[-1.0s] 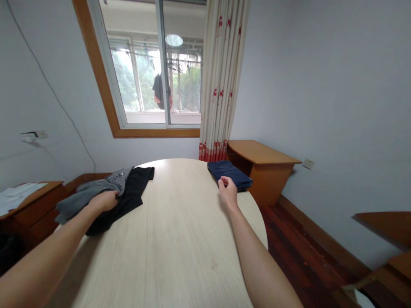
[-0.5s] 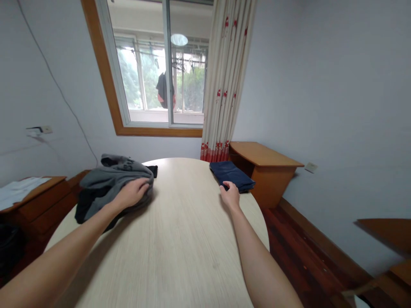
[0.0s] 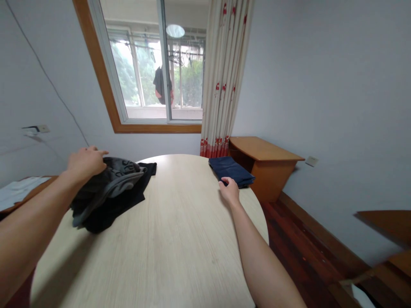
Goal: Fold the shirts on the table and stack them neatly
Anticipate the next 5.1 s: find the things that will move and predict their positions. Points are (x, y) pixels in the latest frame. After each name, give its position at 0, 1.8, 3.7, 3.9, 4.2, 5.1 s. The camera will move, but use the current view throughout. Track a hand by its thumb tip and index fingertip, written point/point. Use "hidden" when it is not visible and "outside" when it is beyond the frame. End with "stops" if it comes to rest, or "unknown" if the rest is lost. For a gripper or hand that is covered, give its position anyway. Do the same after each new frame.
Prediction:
gray printed T-shirt: (108, 185) (74, 198) stops
navy collared shirt: (232, 169) (228, 170) (159, 243) (168, 242) (185, 238) (178, 232)
left hand: (108, 161)/(111, 154) (167, 207)/(170, 200) (144, 190)/(149, 198) (135, 181)/(143, 184) (160, 198)/(161, 193) (133, 183)/(135, 188)
right hand: (221, 182)/(221, 179) (216, 180)/(222, 173) (187, 208)/(196, 216) (194, 182)/(194, 190) (198, 190)/(198, 184) (193, 204)/(190, 199)

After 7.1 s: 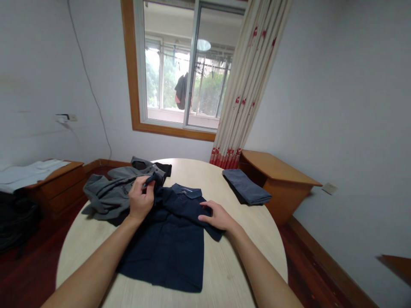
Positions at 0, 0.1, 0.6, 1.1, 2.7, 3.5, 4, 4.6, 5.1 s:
navy collared shirt: (170, 234) (169, 235) (172, 234) (189, 240) (183, 214) (195, 206) (149, 169) (136, 173) (136, 173)
left hand: (152, 182)/(152, 181) (153, 182)/(153, 180) (173, 195)/(169, 182) (178, 248)/(189, 207) unknown
right hand: (199, 218)/(199, 205) (198, 225)/(198, 207) (207, 207)/(210, 210) (229, 188)/(228, 190) (207, 213)/(210, 196) (227, 188)/(221, 189) (231, 191)/(229, 192) (246, 201)/(247, 194) (246, 203)/(249, 197)

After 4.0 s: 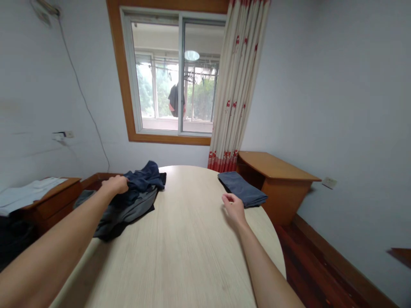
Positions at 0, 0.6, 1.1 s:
navy collared shirt: (140, 180) (127, 185) (127, 185)
left hand: (141, 172)/(142, 166) (175, 219)/(177, 215) (174, 222)/(177, 215)
right hand: (224, 196)/(223, 197) (242, 204)/(243, 196) (242, 206)/(245, 199)

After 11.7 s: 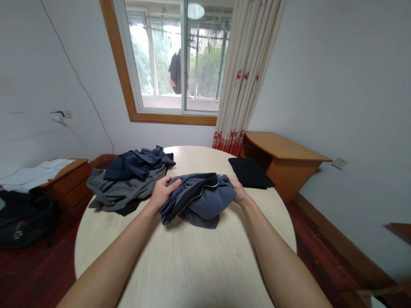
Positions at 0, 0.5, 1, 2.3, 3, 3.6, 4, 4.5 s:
blue-gray shirt: (198, 198) (198, 190) (192, 187) (192, 199) (194, 211) (194, 205) (190, 191) (196, 195)
left hand: (181, 180)/(181, 182) (183, 184)/(179, 184) (163, 170)/(164, 171) (176, 184)/(181, 182) (181, 188)/(187, 186) (175, 179)/(174, 177) (141, 165)/(132, 160) (190, 211)/(189, 186)
right hand: (220, 176)/(221, 184) (234, 165)/(234, 175) (232, 166)/(231, 172) (198, 201)/(196, 201) (208, 196)/(202, 194) (228, 175)/(230, 172) (248, 170)/(252, 167) (214, 198)/(216, 181)

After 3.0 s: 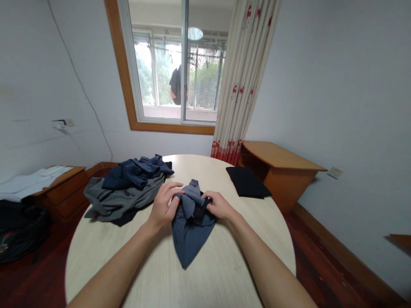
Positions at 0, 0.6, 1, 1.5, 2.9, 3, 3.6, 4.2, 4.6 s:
blue-gray shirt: (191, 221) (191, 214) (188, 200) (194, 204) (137, 167) stops
black shirt: (247, 181) (247, 181) (247, 181) (247, 181) (249, 182) (245, 184) (200, 200) (189, 219) (184, 240)
left hand: (179, 196)/(185, 195) (173, 188)/(172, 186) (140, 173)/(131, 168) (188, 221)/(187, 194) (166, 171)/(165, 162) (179, 182)/(179, 175) (192, 218)/(194, 206) (169, 184)/(177, 185) (167, 184)/(166, 179)
right hand: (206, 206)/(200, 204) (226, 184)/(227, 181) (245, 180)/(249, 176) (212, 208)/(214, 190) (236, 193)/(240, 186) (230, 195)/(232, 186) (201, 200)/(195, 197) (209, 198)/(211, 198) (217, 187)/(220, 190)

